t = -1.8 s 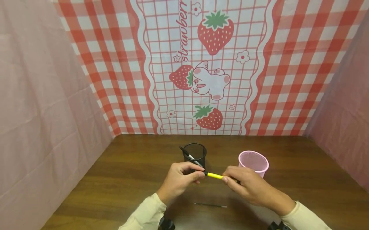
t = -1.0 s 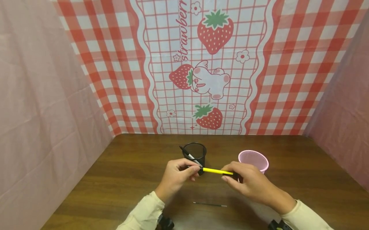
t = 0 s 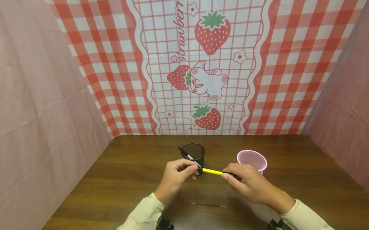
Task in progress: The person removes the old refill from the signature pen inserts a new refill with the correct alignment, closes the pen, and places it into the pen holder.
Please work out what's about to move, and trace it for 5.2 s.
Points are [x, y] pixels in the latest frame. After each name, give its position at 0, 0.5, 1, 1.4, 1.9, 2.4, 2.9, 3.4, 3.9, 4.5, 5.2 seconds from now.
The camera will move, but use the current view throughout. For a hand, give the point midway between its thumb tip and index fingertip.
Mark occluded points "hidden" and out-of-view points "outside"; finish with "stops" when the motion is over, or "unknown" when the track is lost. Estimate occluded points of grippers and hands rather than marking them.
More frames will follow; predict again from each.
yellow and black pen: [210, 171] [211, 170] [211, 171] [210, 171] [210, 172] [210, 172] [209, 169] [207, 172] [206, 171] [204, 169] [201, 167]
left hand: [201, 166] [200, 167] [200, 169] [199, 169] [199, 169] [200, 167] [208, 168] [212, 171] [211, 169] [209, 167] [205, 164]
right hand: [225, 177] [226, 174] [226, 174] [227, 175] [227, 176] [226, 177] [224, 176] [221, 179] [220, 182] stops

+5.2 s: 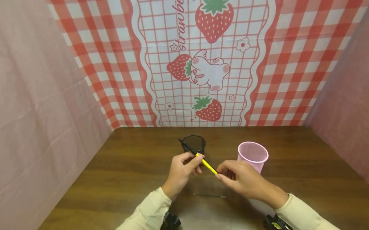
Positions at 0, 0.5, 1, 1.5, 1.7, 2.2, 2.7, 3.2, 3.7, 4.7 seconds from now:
yellow and black pen: [202, 160] [200, 159] [196, 156] [193, 151] [190, 147] [188, 142] [184, 140] [184, 141] [186, 143] [189, 147]
left hand: [206, 157] [204, 155] [201, 152] [197, 147] [195, 144] [192, 139] [188, 138] [188, 138] [190, 140] [192, 144]

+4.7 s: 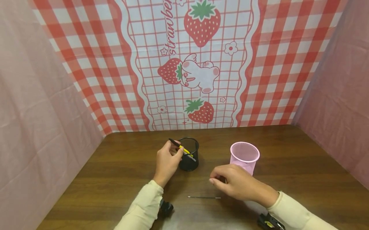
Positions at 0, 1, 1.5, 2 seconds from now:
yellow and black pen: [182, 149] [184, 152] [185, 153] [185, 156]

